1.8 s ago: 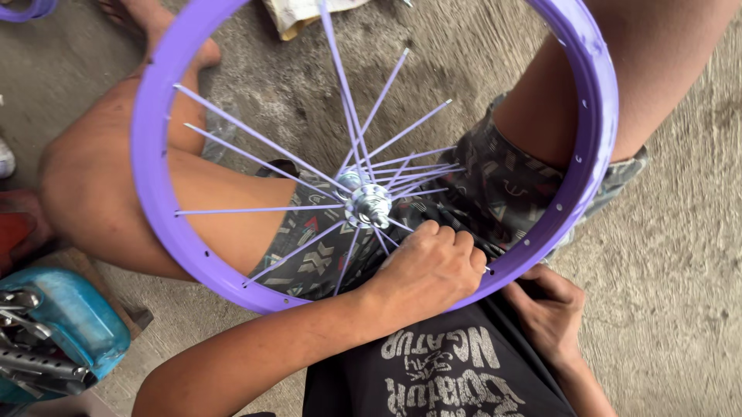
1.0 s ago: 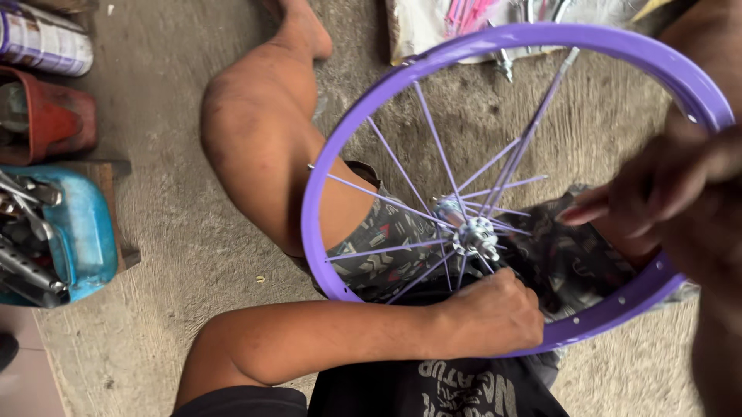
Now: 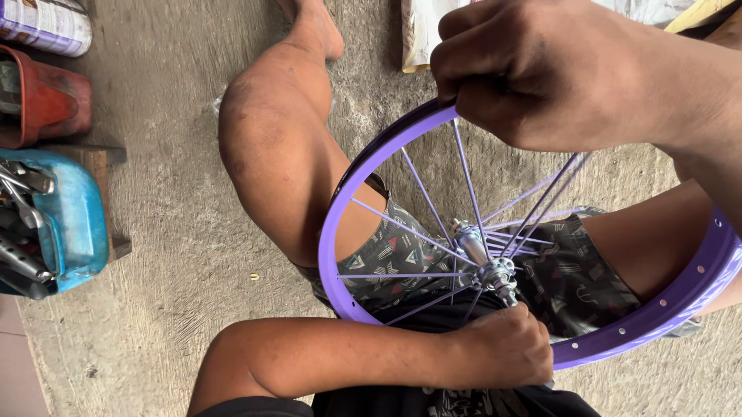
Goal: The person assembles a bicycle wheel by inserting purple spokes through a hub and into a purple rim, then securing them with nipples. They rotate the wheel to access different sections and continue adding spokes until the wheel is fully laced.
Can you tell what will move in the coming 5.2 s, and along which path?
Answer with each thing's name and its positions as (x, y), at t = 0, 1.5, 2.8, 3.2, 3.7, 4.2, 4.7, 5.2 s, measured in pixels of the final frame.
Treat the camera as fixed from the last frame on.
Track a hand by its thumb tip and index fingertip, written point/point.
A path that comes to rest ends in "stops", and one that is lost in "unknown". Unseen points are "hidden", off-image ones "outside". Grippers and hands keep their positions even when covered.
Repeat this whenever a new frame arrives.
purple spoked bicycle wheel: (494, 266) (404, 243) (402, 243) (401, 246) (414, 248) (401, 245) stops
left hand: (525, 354)/(510, 355) (486, 337)/(481, 335) (494, 342)/(490, 335) (497, 346)/(489, 337) (505, 347)/(490, 335) (494, 343)/(490, 333) (496, 345)/(491, 333) (499, 345)/(498, 333)
right hand: (467, 98)/(468, 107) (508, 371)/(509, 363) (503, 369)/(504, 358) (505, 373)/(506, 364) (506, 368)/(511, 360) (503, 368)/(508, 358) (500, 370)/(509, 361) (502, 373)/(506, 365)

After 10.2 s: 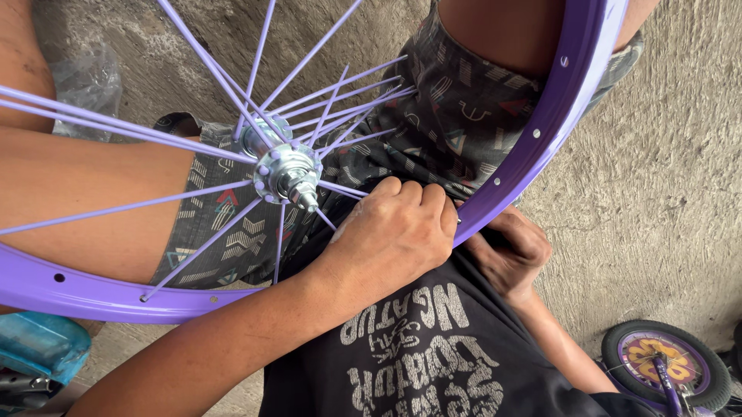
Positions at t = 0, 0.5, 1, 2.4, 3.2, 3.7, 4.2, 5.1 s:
purple spoked bicycle wheel: (288, 171) (289, 173) (288, 173) (279, 169) (271, 162) (269, 161) (338, 114) (337, 124)
left hand: (428, 215)/(423, 206) (429, 216)/(421, 208) (429, 217)/(420, 207) (424, 219)/(423, 204) (440, 224)/(436, 219) (439, 226)/(431, 220) (456, 201)/(450, 196) (488, 192)/(485, 183)
right hand: (463, 224)/(475, 213) (461, 226)/(470, 217) (466, 227)/(479, 215) (463, 228)/(470, 218) (480, 218)/(496, 186) (501, 208)/(539, 182) (105, 103)/outside (152, 87)/(113, 49)

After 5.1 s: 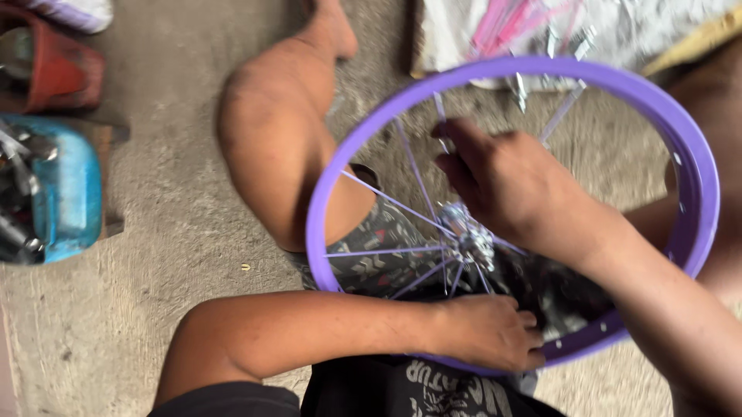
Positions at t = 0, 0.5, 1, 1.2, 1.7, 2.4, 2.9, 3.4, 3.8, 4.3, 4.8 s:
purple spoked bicycle wheel: (470, 241) (445, 250) (436, 249) (440, 250) (464, 245) (482, 241) (483, 246) (492, 248) (485, 249) (478, 252) (481, 245)
left hand: (515, 357)/(514, 349) (482, 357)/(484, 349) (473, 357)/(472, 349) (487, 355)/(489, 351) (507, 361)/(507, 355) (525, 362)/(514, 350) (521, 356)/(512, 348) (513, 349)/(497, 339) (511, 354)/(501, 349) (515, 361)/(505, 351) (353, 176)/(332, 152)
right hand: (439, 165)/(436, 140) (420, 168)/(420, 135) (394, 179)/(404, 140) (393, 185)/(400, 136) (435, 156)/(451, 108) (400, 208)/(375, 162) (403, 203)/(383, 172) (388, 172)/(390, 163) (379, 175)/(370, 165) (387, 194)/(371, 159) (586, 69)/(597, 49)

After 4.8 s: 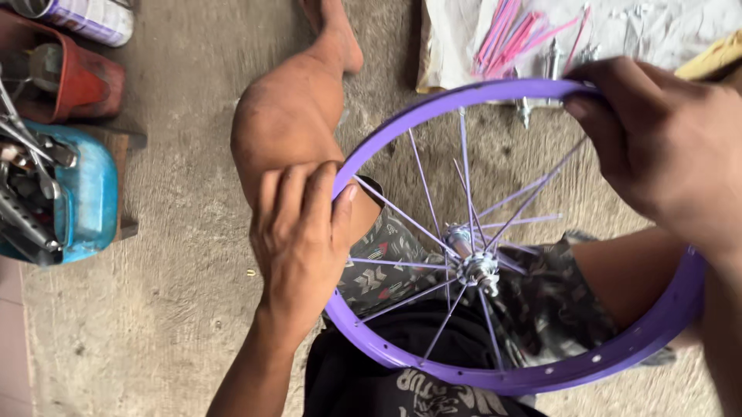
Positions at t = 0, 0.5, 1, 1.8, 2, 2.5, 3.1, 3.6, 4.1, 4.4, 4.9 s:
purple spoked bicycle wheel: (475, 264) (458, 263) (472, 248) (475, 244) (476, 245) (476, 245) (472, 247) (475, 246) (478, 246) (478, 232) (481, 216)
left hand: (356, 193)/(335, 170) (427, 119)/(426, 99) (455, 108)/(456, 75) (456, 99)/(452, 77) (455, 100)/(451, 88) (459, 100)/(456, 78) (449, 106)/(461, 87) (452, 106)/(457, 82) (454, 110)/(449, 84) (462, 98)/(465, 64) (493, 67)/(505, 31)
right hand: (580, 99)/(590, 80) (639, 176)/(641, 188) (653, 173)/(652, 180) (657, 166)/(655, 178) (658, 165)/(657, 175) (655, 170)/(660, 182) (648, 167)/(648, 173) (640, 155)/(644, 155) (484, 106)/(463, 81) (503, 94)/(489, 78) (536, 74)/(526, 62)

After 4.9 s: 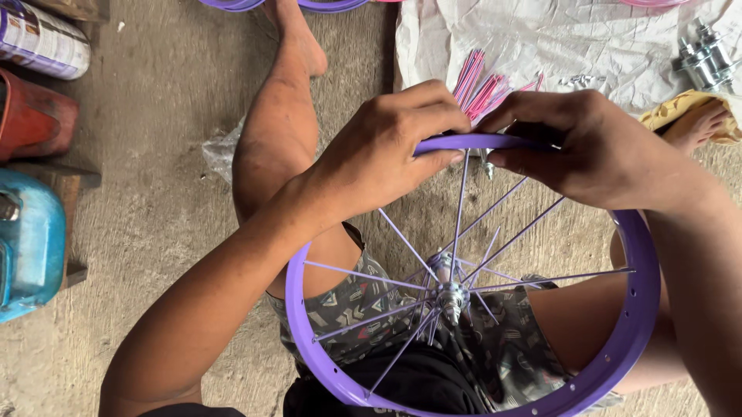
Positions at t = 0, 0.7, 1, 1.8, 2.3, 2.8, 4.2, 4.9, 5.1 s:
purple spoked bicycle wheel: (450, 293) (450, 295) (452, 297) (452, 297) (455, 292) (481, 227) (435, 237) (405, 276) (418, 270)
left hand: (458, 158)/(468, 131) (339, 182)/(348, 169) (354, 185)/(363, 164) (363, 195)/(358, 181) (379, 190)/(378, 153) unknown
right hand: (495, 164)/(486, 152) (496, 137)/(467, 144) (491, 142)/(472, 146) (488, 164)/(454, 151) (552, 154)/(531, 120) (611, 80)/(604, 89) (673, 59)/(646, 70) (549, 79)/(550, 70) (550, 82)/(552, 81)

